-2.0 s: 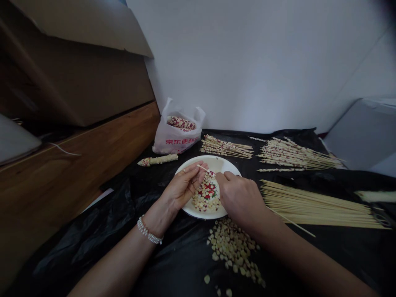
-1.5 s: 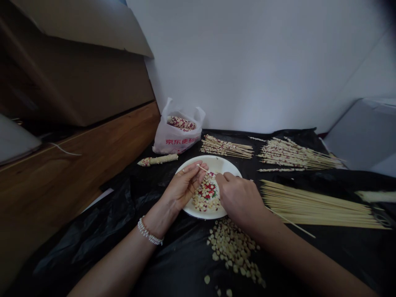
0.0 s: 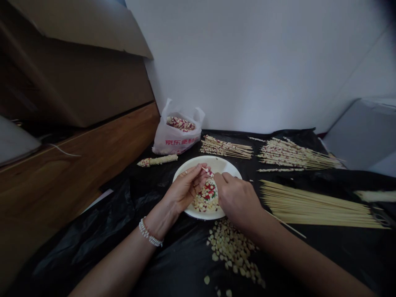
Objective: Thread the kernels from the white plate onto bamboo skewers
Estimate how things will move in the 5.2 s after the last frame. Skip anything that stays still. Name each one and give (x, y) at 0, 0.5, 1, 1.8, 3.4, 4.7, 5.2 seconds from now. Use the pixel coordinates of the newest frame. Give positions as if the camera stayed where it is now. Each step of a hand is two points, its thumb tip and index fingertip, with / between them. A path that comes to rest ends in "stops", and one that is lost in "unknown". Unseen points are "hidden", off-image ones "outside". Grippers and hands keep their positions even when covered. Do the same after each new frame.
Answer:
bamboo skewer: (251, 200) (227, 177) (219, 179) (215, 177) (244, 187) (249, 189) (248, 189)
handful of corn kernels: hidden hidden hidden hidden (205, 190) (192, 183) (194, 183)
left hand: (202, 169)/(206, 166) (187, 160)/(189, 157) (195, 166)/(196, 161) (203, 171)/(206, 167) (221, 210)/(215, 211) (200, 174)/(202, 168) (202, 176)/(202, 170)

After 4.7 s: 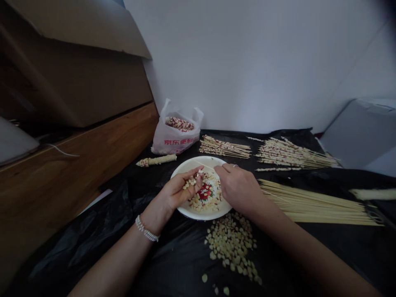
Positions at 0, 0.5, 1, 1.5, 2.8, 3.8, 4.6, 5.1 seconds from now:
bamboo skewer: (246, 188) (246, 188) (244, 189) (245, 191) (251, 197) stops

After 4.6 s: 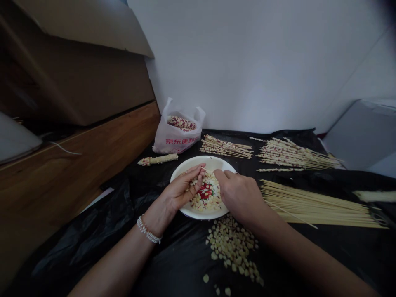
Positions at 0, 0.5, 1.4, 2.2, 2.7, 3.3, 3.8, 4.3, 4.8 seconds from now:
bamboo skewer: (256, 196) (256, 196) (255, 197) (252, 199) (251, 194) (248, 197) (247, 198) (251, 193) (248, 191)
left hand: (200, 171)/(202, 166) (199, 169)/(201, 165) (198, 170)/(199, 165) (201, 172)/(203, 167) (196, 169)/(198, 164) (201, 175)/(202, 169) (207, 177)/(208, 173) (202, 179)/(207, 168) (200, 174)/(202, 165)

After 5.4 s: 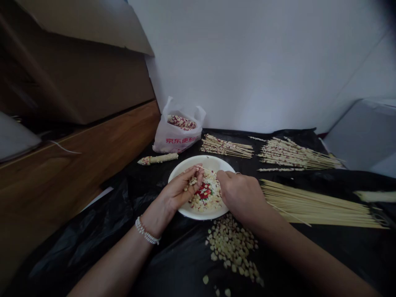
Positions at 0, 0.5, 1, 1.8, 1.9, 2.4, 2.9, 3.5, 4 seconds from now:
left hand: (197, 171)/(199, 164) (196, 170)/(197, 163) (195, 170)/(195, 161) (194, 170)/(193, 161) (194, 171)/(193, 161) (196, 169)/(196, 162) (196, 168)/(197, 163) (199, 177)/(199, 165) (205, 177)/(207, 170)

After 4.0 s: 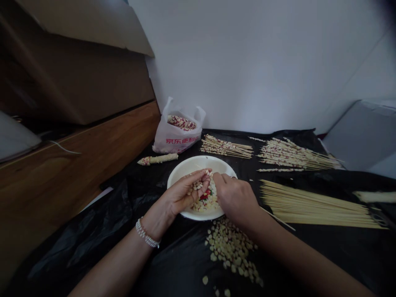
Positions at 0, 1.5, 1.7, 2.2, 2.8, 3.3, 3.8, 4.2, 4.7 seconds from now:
left hand: (205, 177)/(207, 170) (197, 172)/(197, 160) (196, 169)/(196, 160) (196, 173)/(196, 161) (197, 171)/(198, 161) (197, 171)/(198, 161) (196, 173)/(196, 162) (198, 175)/(197, 164) (197, 172)/(197, 161)

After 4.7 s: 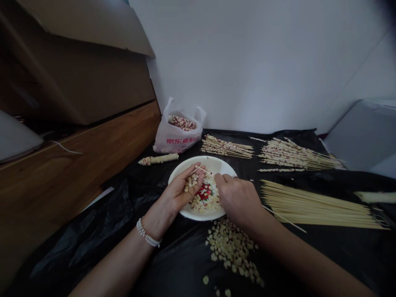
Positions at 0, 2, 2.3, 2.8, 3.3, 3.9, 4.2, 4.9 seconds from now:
bamboo skewer: (249, 197) (250, 196) (249, 197) (252, 199) (252, 200) (254, 202) (250, 201) (246, 190)
right hand: (223, 185)/(220, 186) (225, 183)/(221, 186) (224, 185)/(220, 186) (224, 185)/(221, 187) (225, 185)/(221, 187) (225, 186)/(220, 188) (223, 186)/(219, 187) (219, 182)/(218, 175)

